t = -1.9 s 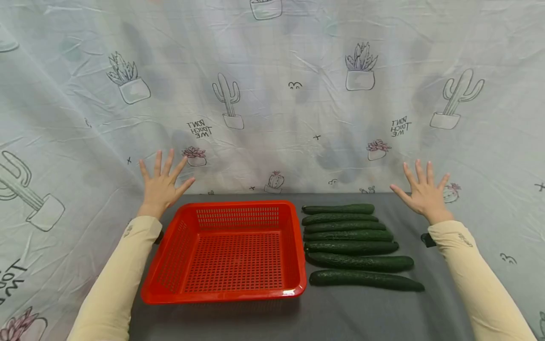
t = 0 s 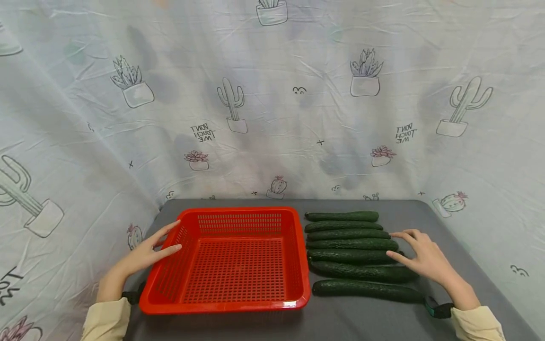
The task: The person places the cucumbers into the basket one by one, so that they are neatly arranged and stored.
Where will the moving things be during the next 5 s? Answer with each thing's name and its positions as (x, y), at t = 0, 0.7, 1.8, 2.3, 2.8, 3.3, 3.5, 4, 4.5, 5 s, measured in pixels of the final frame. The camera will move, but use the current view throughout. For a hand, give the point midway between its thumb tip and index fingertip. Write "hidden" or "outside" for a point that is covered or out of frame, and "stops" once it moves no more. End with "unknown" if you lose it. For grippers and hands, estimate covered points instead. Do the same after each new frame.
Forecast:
dark green cucumber: (369, 289) (369, 289) (367, 283) (368, 278) (369, 263) (367, 237) (363, 231) (339, 222) (312, 211) (289, 209)
right hand: (389, 247) (386, 288) (384, 285) (384, 280) (389, 264) (388, 242) (383, 235) (355, 224) (324, 213) (296, 209)

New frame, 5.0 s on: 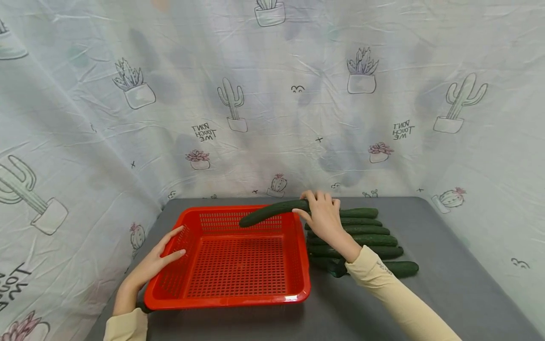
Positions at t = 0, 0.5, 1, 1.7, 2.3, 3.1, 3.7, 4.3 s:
dark green cucumber: (289, 206) (272, 205) (252, 205) (242, 220) (244, 230) stops
right hand: (295, 206) (277, 205) (257, 204) (245, 220) (251, 228) (249, 233) (252, 227) (259, 223)

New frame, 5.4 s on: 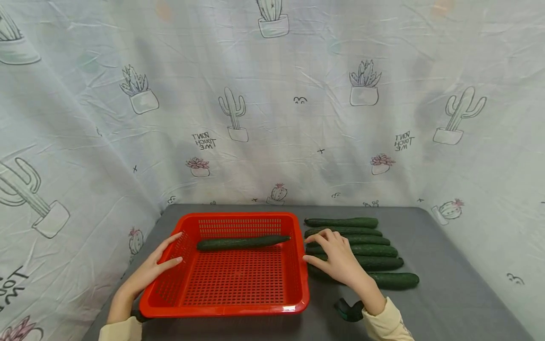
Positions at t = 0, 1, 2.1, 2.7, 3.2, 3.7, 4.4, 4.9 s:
dark green cucumber: (376, 280) (376, 280) (362, 280) (362, 280) (361, 277) (361, 268) (362, 249) (345, 238)
right hand: (302, 254) (343, 272) (351, 284) (350, 282) (344, 278) (346, 271) (345, 252) (328, 242)

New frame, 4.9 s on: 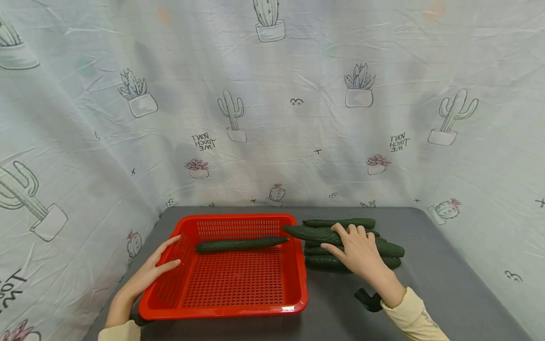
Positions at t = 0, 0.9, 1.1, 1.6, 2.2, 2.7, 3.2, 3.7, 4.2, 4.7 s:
dark green cucumber: (343, 240) (294, 232) (284, 231) (258, 233) (241, 234) (239, 241) (239, 246) (238, 248) (238, 258) (237, 258)
right hand: (326, 242) (278, 238) (267, 237) (242, 236) (226, 239) (223, 244) (225, 251) (225, 255) (229, 256) (232, 247)

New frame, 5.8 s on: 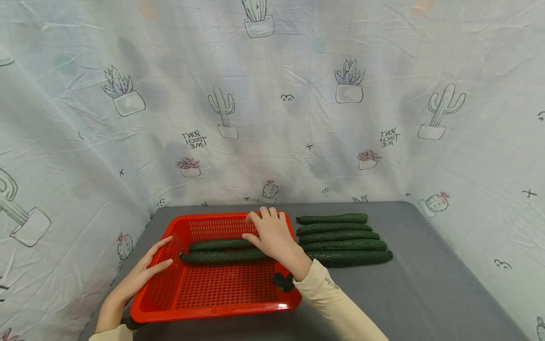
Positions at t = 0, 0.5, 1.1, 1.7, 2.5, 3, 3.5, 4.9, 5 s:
dark green cucumber: (345, 259) (345, 259) (345, 259) (345, 259) (345, 259) (346, 253) (346, 256) (348, 245) (348, 243)
right hand: (241, 232) (269, 226) (303, 232) (335, 245) (349, 259) (350, 262) (350, 264) (350, 257) (351, 255)

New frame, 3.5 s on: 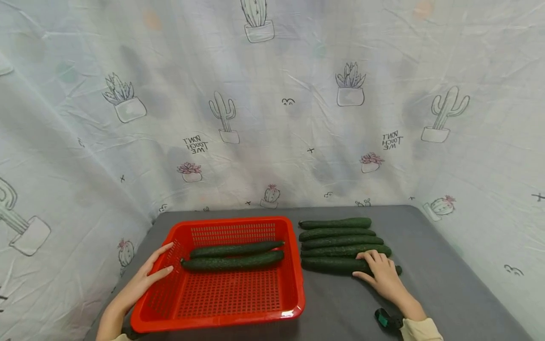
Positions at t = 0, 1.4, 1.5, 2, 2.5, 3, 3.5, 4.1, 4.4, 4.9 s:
dark green cucumber: (351, 266) (353, 258) (353, 255) (355, 245) (333, 241) (295, 236) (263, 239) (234, 252) (229, 254) (233, 259)
right hand: (354, 270) (354, 263) (355, 261) (354, 247) (335, 239) (295, 237) (264, 243) (232, 252) (227, 254) (230, 258)

